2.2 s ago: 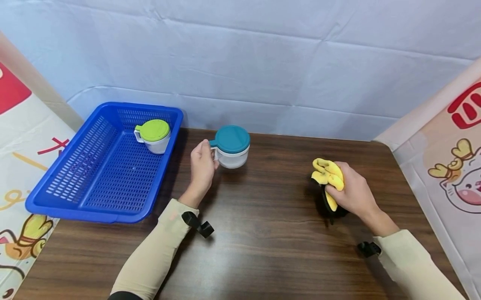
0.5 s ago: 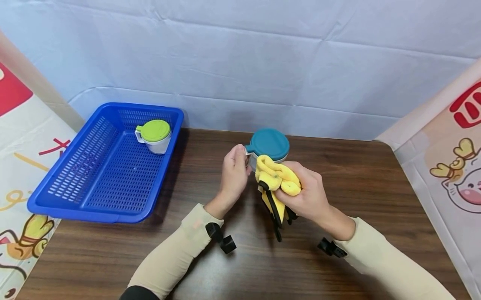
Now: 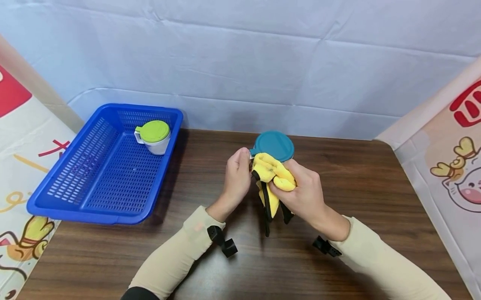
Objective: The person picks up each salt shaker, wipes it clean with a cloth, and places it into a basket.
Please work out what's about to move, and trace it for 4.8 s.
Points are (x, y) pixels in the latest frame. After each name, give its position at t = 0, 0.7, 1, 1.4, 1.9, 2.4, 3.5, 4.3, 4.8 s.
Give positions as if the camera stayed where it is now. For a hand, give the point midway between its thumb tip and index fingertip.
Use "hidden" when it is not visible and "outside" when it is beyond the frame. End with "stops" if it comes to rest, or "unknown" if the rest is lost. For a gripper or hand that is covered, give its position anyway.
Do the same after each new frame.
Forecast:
white salt shaker with teal lid: (274, 151) (272, 154) (271, 154) (268, 156) (265, 159) (264, 160) (262, 161) (261, 157) (263, 155)
yellow cloth with black trim: (271, 181) (273, 183) (277, 185) (285, 185) (292, 183) (299, 176) (301, 163) (309, 166) (293, 179)
left hand: (254, 157) (252, 158) (251, 158) (247, 157) (246, 158) (245, 157) (242, 157) (241, 153) (243, 152)
right hand: (281, 177) (284, 180) (289, 181) (298, 181) (302, 173) (307, 162) (310, 150) (320, 155) (305, 170)

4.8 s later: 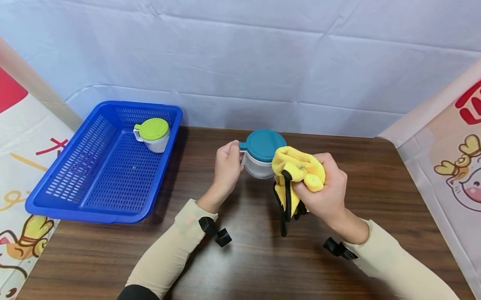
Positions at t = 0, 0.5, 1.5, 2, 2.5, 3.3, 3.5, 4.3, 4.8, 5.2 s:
white salt shaker with teal lid: (264, 153) (271, 147) (273, 148) (269, 149) (265, 152) (263, 155) (263, 154) (265, 156) (263, 155) (263, 153)
yellow cloth with black trim: (295, 178) (272, 179) (268, 179) (276, 180) (285, 180) (296, 174) (298, 172) (304, 164) (307, 161) (309, 162)
right hand: (307, 169) (283, 173) (281, 175) (291, 177) (300, 174) (305, 162) (306, 159) (313, 148) (317, 146) (319, 149)

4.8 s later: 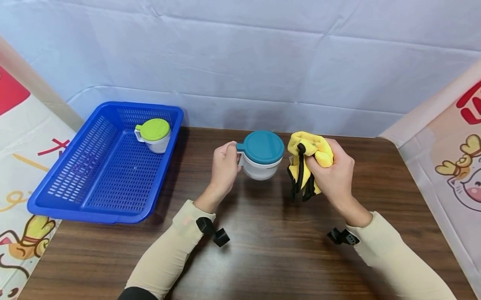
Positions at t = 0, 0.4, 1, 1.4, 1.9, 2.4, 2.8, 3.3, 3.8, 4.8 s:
white salt shaker with teal lid: (263, 155) (263, 154) (262, 151) (265, 149) (270, 146) (272, 146) (272, 147) (270, 147) (267, 150) (266, 152)
yellow cloth with black trim: (307, 161) (309, 162) (307, 167) (287, 181) (268, 178) (265, 177) (267, 177) (275, 179) (291, 177) (303, 166)
right hand: (317, 146) (320, 149) (318, 156) (300, 173) (280, 173) (277, 170) (281, 171) (289, 172) (303, 167) (313, 150)

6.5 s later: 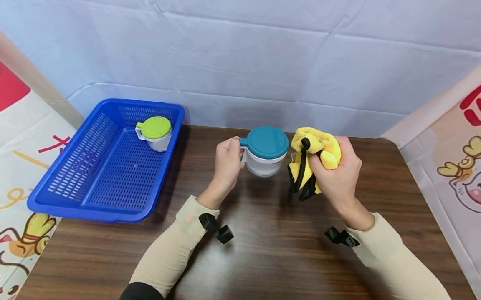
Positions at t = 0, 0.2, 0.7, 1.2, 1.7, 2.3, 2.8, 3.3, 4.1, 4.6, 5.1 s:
white salt shaker with teal lid: (267, 151) (265, 150) (267, 149) (274, 144) (278, 146) (276, 146) (273, 147) (270, 149) (269, 150) stops
yellow cloth with black trim: (311, 158) (313, 161) (299, 175) (276, 176) (269, 174) (273, 177) (284, 180) (294, 176) (305, 165) (308, 158) (313, 159)
right hand: (324, 146) (325, 147) (313, 165) (288, 169) (282, 171) (288, 173) (300, 173) (306, 162) (315, 150) (319, 144) (323, 147)

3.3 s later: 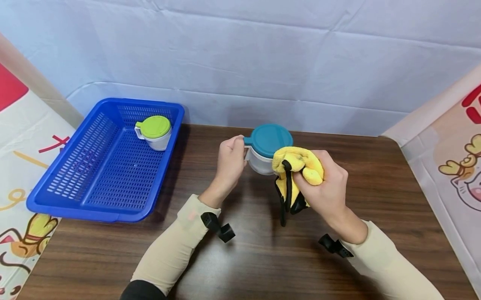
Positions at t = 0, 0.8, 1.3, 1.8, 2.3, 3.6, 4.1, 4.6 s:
white salt shaker with teal lid: (270, 148) (269, 150) (266, 151) (266, 151) (265, 154) (274, 164) (276, 164) (280, 167)
yellow cloth with black trim: (294, 176) (305, 165) (309, 157) (314, 158) (314, 164) (311, 156) (308, 150) (305, 142)
left hand: (248, 147) (247, 147) (245, 147) (244, 147) (243, 147) (253, 155) (255, 155) (257, 155)
right hand: (307, 161) (316, 149) (319, 144) (323, 146) (325, 153) (316, 144) (310, 138) (304, 133)

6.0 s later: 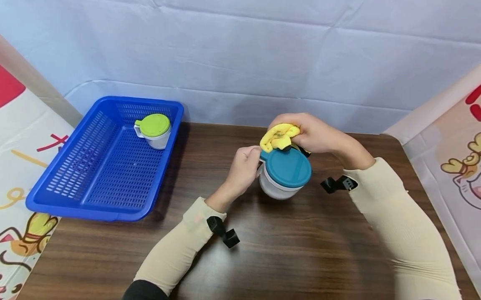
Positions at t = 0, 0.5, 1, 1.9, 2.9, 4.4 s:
white salt shaker with teal lid: (286, 172) (283, 171) (277, 167) (270, 160) (273, 161) (276, 162)
yellow cloth with black trim: (280, 137) (287, 132) (299, 133) (324, 157) (317, 162) (305, 138)
left hand: (264, 157) (261, 157) (255, 154) (248, 150) (251, 151) (252, 151)
right hand: (283, 135) (290, 127) (301, 124) (328, 145) (316, 151) (305, 129)

